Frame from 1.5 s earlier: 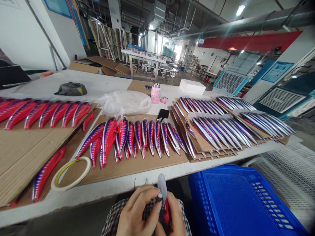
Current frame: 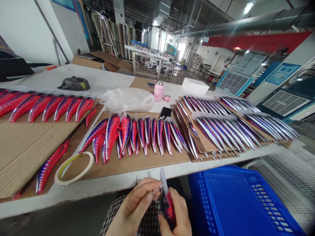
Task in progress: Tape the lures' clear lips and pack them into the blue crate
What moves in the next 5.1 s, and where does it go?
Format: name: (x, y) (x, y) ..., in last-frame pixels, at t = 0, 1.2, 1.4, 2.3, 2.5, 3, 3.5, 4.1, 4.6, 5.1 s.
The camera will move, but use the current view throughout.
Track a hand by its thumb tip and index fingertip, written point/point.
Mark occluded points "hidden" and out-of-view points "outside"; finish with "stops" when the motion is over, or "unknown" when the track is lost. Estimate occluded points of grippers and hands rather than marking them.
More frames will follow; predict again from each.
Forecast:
red and purple lure with clear lip: (167, 203) (168, 206) (168, 206) (168, 212) (168, 212) (168, 211) (168, 211) (167, 212) (167, 212) (169, 209)
small piece of clear tape: (160, 189) (161, 188) (160, 189) (160, 198) (160, 197) (160, 196) (160, 195) (160, 196) (160, 196) hidden
left hand: (153, 195)/(160, 189) (158, 192)/(161, 187) (158, 193)/(160, 188) (160, 205)/(157, 198) (160, 201)/(157, 196) (160, 201)/(158, 195) (160, 199)/(159, 194) (157, 200)/(158, 195) (158, 201)/(157, 197) (158, 198)/(161, 201)
right hand: (167, 214)/(170, 191) (169, 212)/(171, 193) (169, 213)/(170, 194) (167, 220)/(169, 199) (167, 225)/(169, 199) (168, 222)/(169, 198) (169, 226)/(169, 199) (168, 225)/(169, 199) (167, 227)/(168, 199) (169, 222)/(170, 196)

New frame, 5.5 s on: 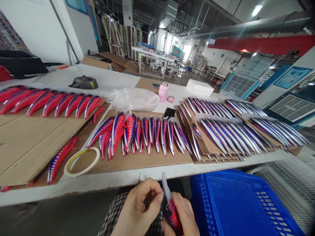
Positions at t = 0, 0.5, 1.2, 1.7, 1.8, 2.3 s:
left hand: (159, 192)/(158, 202) (157, 195)/(155, 203) (153, 196)/(155, 205) stops

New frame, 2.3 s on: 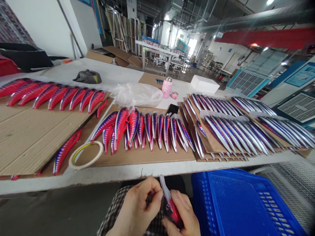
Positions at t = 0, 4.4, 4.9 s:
left hand: (156, 192)/(157, 202) (139, 93)/(137, 93) unknown

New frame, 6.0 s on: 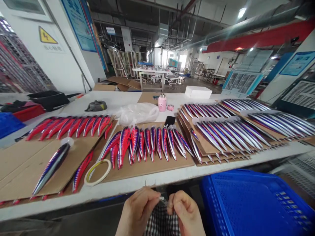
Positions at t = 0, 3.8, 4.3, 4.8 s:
red and purple lure with clear lip: (53, 167) hidden (69, 157) (69, 157)
small piece of clear tape: (164, 200) hidden hidden (176, 195)

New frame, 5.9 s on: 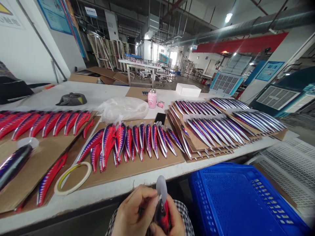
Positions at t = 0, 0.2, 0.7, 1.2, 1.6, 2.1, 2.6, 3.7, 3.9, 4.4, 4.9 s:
small piece of clear tape: (160, 197) (159, 195) (156, 194) stops
left hand: (154, 198)/(156, 200) (154, 198)/(156, 197) (152, 195)/(157, 196) (151, 201)/(156, 190) (149, 197)/(154, 190) (151, 197)/(156, 191) (153, 196)/(154, 194) (151, 198)/(156, 197) (151, 197)/(155, 195) (151, 197)/(155, 196) (149, 199)/(156, 198)

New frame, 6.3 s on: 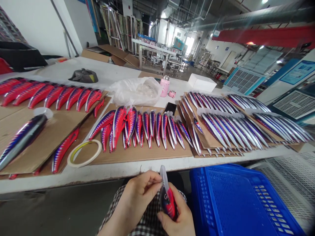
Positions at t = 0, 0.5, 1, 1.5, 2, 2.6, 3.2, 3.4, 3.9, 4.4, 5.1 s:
left hand: (159, 185)/(163, 186) (157, 186)/(161, 189) (159, 185)/(164, 188) (159, 184)/(162, 191) (156, 184)/(155, 192) (160, 185)/(158, 186) (159, 190)/(157, 200) (158, 189)/(155, 200) (161, 188)/(160, 197) stops

